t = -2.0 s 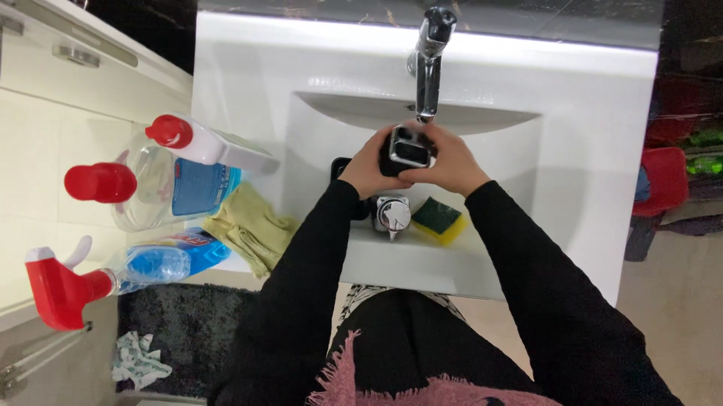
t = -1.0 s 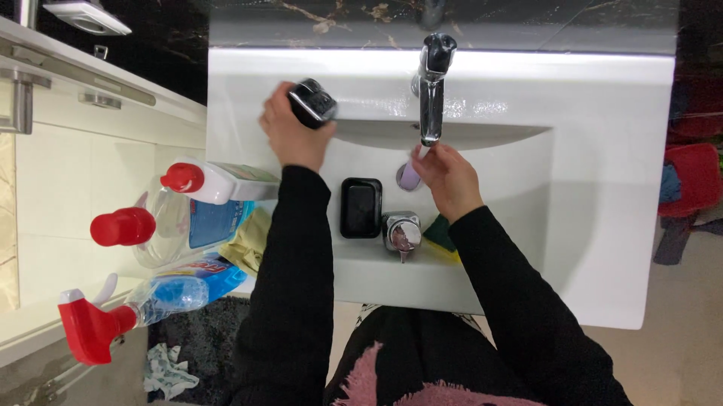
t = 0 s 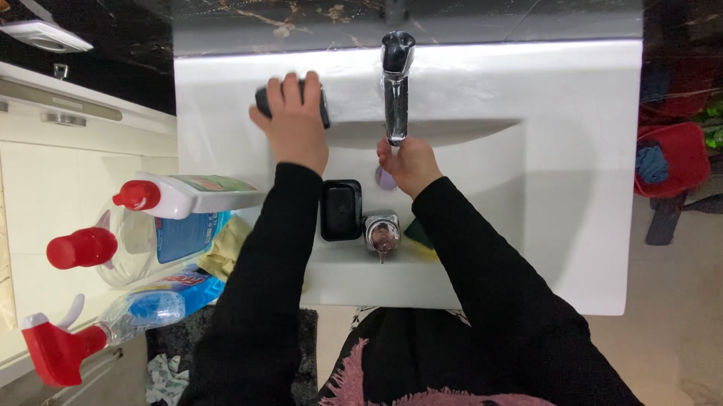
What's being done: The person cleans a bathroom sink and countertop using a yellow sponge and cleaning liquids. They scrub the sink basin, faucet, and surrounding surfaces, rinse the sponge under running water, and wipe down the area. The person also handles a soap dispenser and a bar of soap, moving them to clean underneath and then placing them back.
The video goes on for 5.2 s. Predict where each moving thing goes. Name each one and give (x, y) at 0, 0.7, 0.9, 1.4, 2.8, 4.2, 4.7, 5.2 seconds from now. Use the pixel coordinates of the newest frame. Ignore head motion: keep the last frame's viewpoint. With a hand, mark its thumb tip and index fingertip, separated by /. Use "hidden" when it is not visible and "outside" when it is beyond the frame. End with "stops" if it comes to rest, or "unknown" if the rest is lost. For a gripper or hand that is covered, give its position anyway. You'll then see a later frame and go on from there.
black toothbrush holder with chrome top: (293, 105) (396, 155) (419, 158) (637, 114) (504, 69) stops
black soap dispenser with chrome pump: (382, 232) (382, 232) (382, 232) (382, 232) (382, 232) (326, 134) (274, 70) (272, 72)
purple bar of soap: (385, 178) (385, 178) (385, 178) (385, 178) (385, 178) (385, 178) (392, 170) (404, 194)
left hand: (311, 130)/(308, 79) (380, 167)/(378, 132) (379, 144)/(388, 132) (388, 151)/(399, 137) (345, 199)/(351, 186) (340, 157)/(317, 108) (292, 84)/(241, 37) (370, 207)/(349, 175)
right hand: (390, 142)/(388, 140) (389, 179)/(408, 130) (408, 184)/(431, 131) (629, 142)/(637, 89) (514, 102)/(561, 53) (393, 153)/(395, 144) (395, 161)/(411, 157) (389, 168)/(389, 159)

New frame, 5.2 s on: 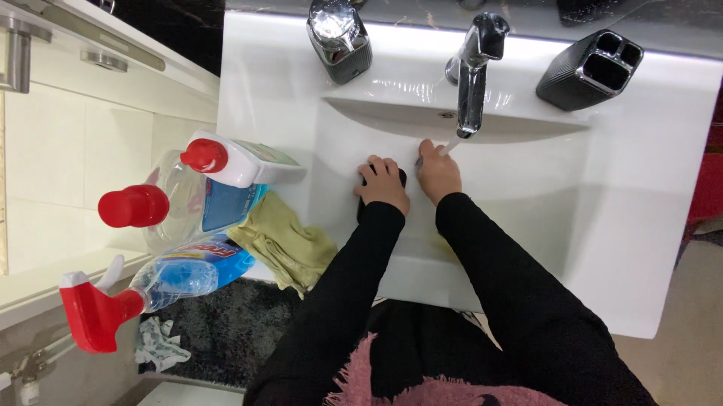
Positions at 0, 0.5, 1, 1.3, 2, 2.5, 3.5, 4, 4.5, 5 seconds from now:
black toothbrush holder with chrome top: (590, 71) (590, 71) (590, 71) (590, 71) (661, 74) (678, 87) (666, 92) stops
black soap dispenser with chrome pump: (340, 42) (340, 42) (340, 42) (340, 42) (340, 42) (340, 42) (328, 39) (332, 71) stops
black rectangular soap dish: (381, 192) (433, 181) (447, 208) (472, 209) (551, 108) (552, 92) (563, 103) stops
purple bar of soap: (442, 191) (454, 222) (474, 196) (472, 210) (554, 114) (556, 100) (569, 110) stops
left hand: (403, 199)/(385, 163) (433, 198)/(400, 145) (435, 231)/(419, 172) (457, 235)/(448, 180) (521, 146)/(518, 85) (516, 128)/(527, 62) (355, 46)/(300, 24) (370, 136)/(315, 115) (324, 243)/(297, 221) (326, 271)/(308, 248)
right hand: (426, 161)/(427, 152) (437, 206)/(431, 199) (478, 204)/(471, 184) (469, 222)/(463, 191) (650, 107)/(687, 46) (693, 119)/(715, 61) (587, 154)/(589, 154) (498, 186)/(494, 181) (464, 110)/(445, 101) (501, 126)/(502, 107)

